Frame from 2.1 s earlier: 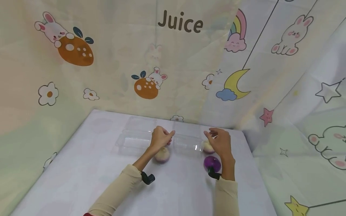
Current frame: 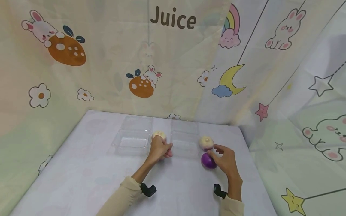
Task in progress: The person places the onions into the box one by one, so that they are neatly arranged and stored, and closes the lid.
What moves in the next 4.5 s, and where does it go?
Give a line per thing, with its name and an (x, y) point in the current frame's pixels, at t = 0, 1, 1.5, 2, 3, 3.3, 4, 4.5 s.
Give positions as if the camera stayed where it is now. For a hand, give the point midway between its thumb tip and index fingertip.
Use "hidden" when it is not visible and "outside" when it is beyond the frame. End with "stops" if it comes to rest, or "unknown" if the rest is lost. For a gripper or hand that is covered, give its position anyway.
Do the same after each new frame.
right hand: (213, 149) (211, 157) (211, 160) (211, 160) (213, 160) (213, 160) stops

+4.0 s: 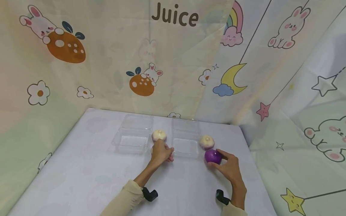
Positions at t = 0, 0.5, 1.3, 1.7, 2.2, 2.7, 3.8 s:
purple onion: (213, 157) (213, 156) (212, 154) (210, 152) (205, 150) (202, 149) (198, 146)
right hand: (215, 156) (215, 156) (213, 154) (212, 152) (207, 150) (204, 149) (199, 147)

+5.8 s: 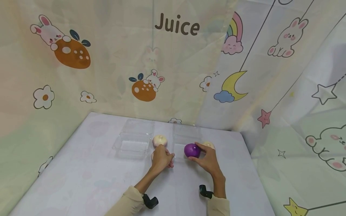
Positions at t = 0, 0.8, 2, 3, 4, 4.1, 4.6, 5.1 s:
purple onion: (192, 151) (187, 150) (181, 149) stops
right hand: (193, 151) (187, 150) (181, 149) (181, 150) (181, 149) (181, 149) (182, 148) (184, 148)

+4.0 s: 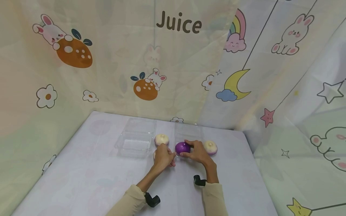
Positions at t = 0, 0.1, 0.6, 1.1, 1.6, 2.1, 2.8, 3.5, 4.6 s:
right hand: (183, 148) (183, 148) (184, 147) (186, 147) (189, 146) (194, 143) (204, 141) (211, 143) (213, 148)

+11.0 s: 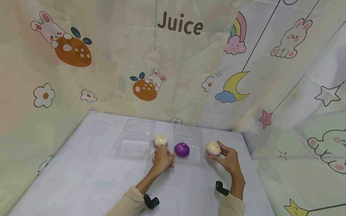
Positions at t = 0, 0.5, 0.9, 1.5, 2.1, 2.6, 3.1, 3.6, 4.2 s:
cream onion with purple base: (214, 149) (211, 148) (209, 148) (206, 147) (202, 147) (200, 148) (198, 149) stops
right hand: (216, 150) (213, 149) (211, 148) (208, 148) (204, 148) (202, 149) (200, 149) stops

